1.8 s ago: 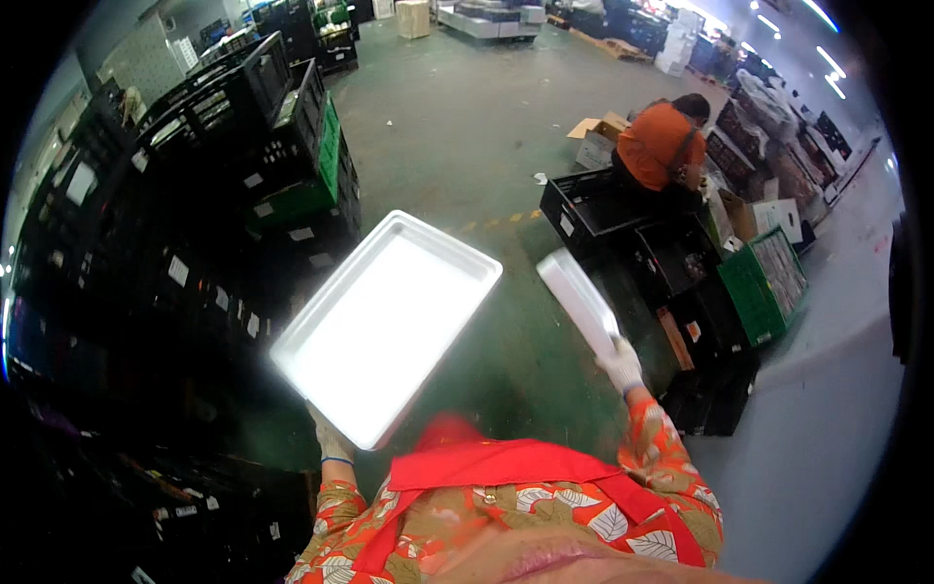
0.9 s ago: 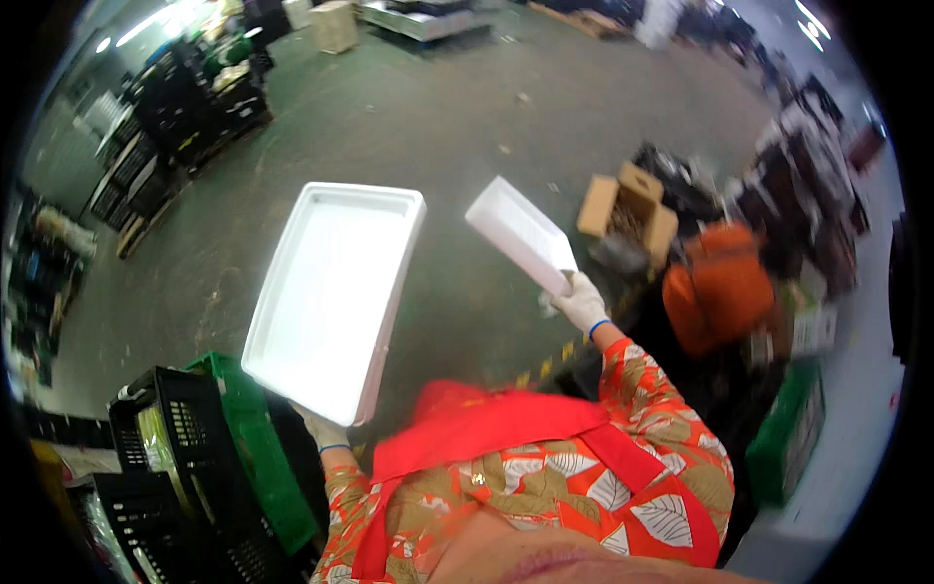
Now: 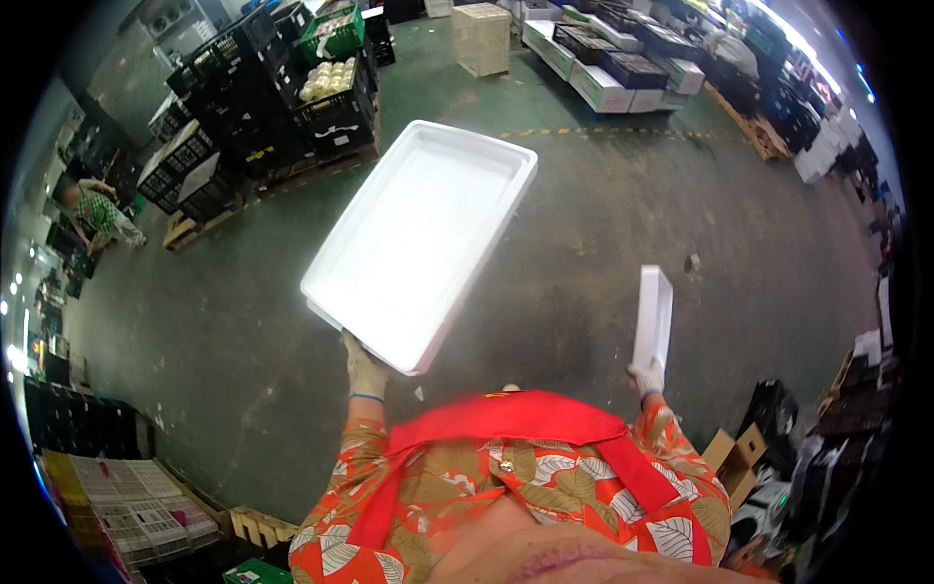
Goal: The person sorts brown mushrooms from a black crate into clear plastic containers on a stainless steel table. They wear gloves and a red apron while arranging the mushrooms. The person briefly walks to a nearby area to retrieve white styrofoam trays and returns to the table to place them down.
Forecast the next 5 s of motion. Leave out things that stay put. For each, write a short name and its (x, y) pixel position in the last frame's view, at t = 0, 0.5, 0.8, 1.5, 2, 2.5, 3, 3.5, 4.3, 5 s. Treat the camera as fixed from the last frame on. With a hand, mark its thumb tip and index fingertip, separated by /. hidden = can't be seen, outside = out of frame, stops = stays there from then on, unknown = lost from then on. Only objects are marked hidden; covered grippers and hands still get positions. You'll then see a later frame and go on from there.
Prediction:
white styrofoam tray: (652, 321) (578, 132) (550, 99) (493, 18) outside outside outside outside outside outside
white styrofoam tray: (419, 241) (414, 105) (415, 58) (413, 20) outside outside outside outside outside outside
white styrofoam tray: (419, 250) (415, 108) (415, 61) (413, 22) outside outside outside outside outside outside
left hand: (389, 347)/(345, 322) (375, 163)/(358, 153) (382, 93)/(369, 94) (393, 45)/(378, 40) (396, 10)/(384, 5) outside outside unknown
right hand: (629, 367)/(645, 356) (577, 163)/(591, 154) (555, 118)/(562, 109) (497, 26)/(497, 20) (465, 2)/outside outside outside outside outside outside

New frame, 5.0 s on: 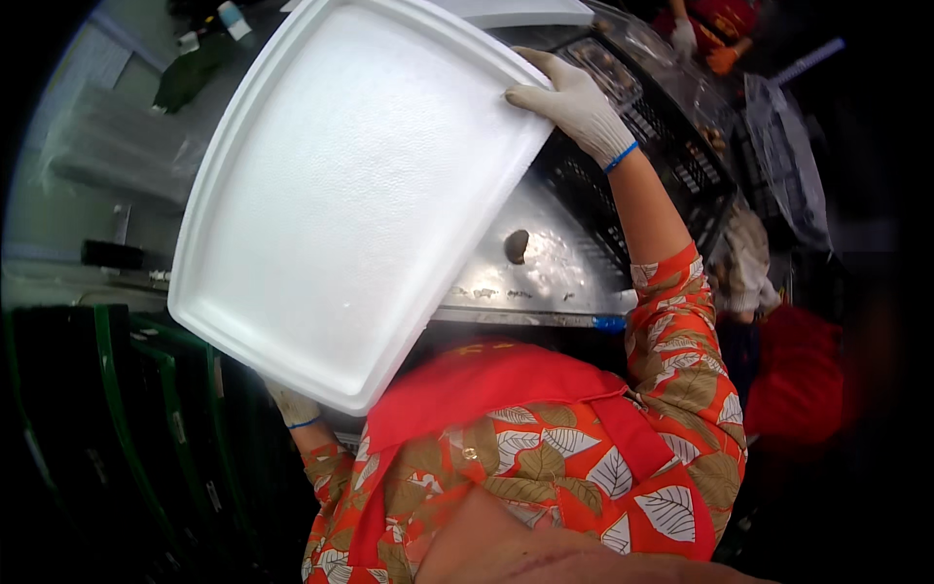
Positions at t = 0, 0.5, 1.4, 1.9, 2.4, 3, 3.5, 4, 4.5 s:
white styrofoam tray: (358, 197) (587, 210) (699, 49) stops
white styrofoam tray: (360, 204) (310, 190) (456, 280) (632, 270) (634, 295) (572, 253) (370, 202) (366, 184) (393, 180)
open clear plastic container of brown produce: (423, 198) (423, 198) (423, 198) (423, 198) (415, 159) (344, 148) (273, 146) (288, 157) (355, 149)
brown oblong mushroom-like piece: hidden hidden hidden (460, 188) (460, 188) (395, 156) (317, 156) (336, 173) (403, 174)
left hand: (266, 350)/(264, 334) (218, 284)/(233, 270) (290, 273)/(305, 264) (363, 167)/(369, 189) (377, 156)/(378, 164) (309, 156)/(325, 158) (234, 161)/(247, 159) (248, 170)/(266, 169) (312, 143)/(327, 156)
right hand: (510, 96)/(521, 58) (725, 292)/(721, 276) (661, 279)/(618, 241) (744, 370)/(751, 354) (750, 381)/(763, 372) (726, 313)/(739, 301) (516, 188)/(535, 171) (505, 182)/(534, 171) (538, 182)/(554, 148)

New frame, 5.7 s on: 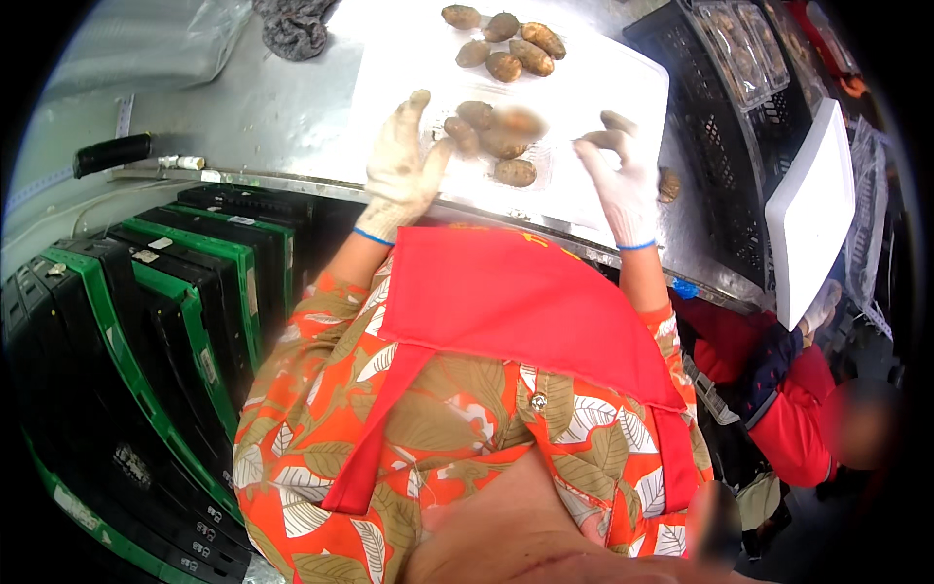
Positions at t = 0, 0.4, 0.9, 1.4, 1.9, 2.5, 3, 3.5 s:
brown oblong mushroom-like piece: (518, 123) (518, 123) (526, 116) (516, 115) (526, 134) (558, 73) (545, 77) (547, 85)
left hand: (443, 143)/(422, 96) (453, 149)/(436, 98) (505, 137)/(506, 81) (508, 135)/(509, 90) (510, 147)/(511, 115) (463, 104)/(469, 94) (496, 153)/(498, 123) (486, 136)/(494, 99)
right hand: (581, 148)/(591, 141) (541, 119)/(537, 98) (549, 112)/(542, 89) (555, 99)/(538, 94) (545, 114)/(533, 112) (554, 96)/(569, 62) (554, 91)/(553, 57) (595, 94)/(587, 72)

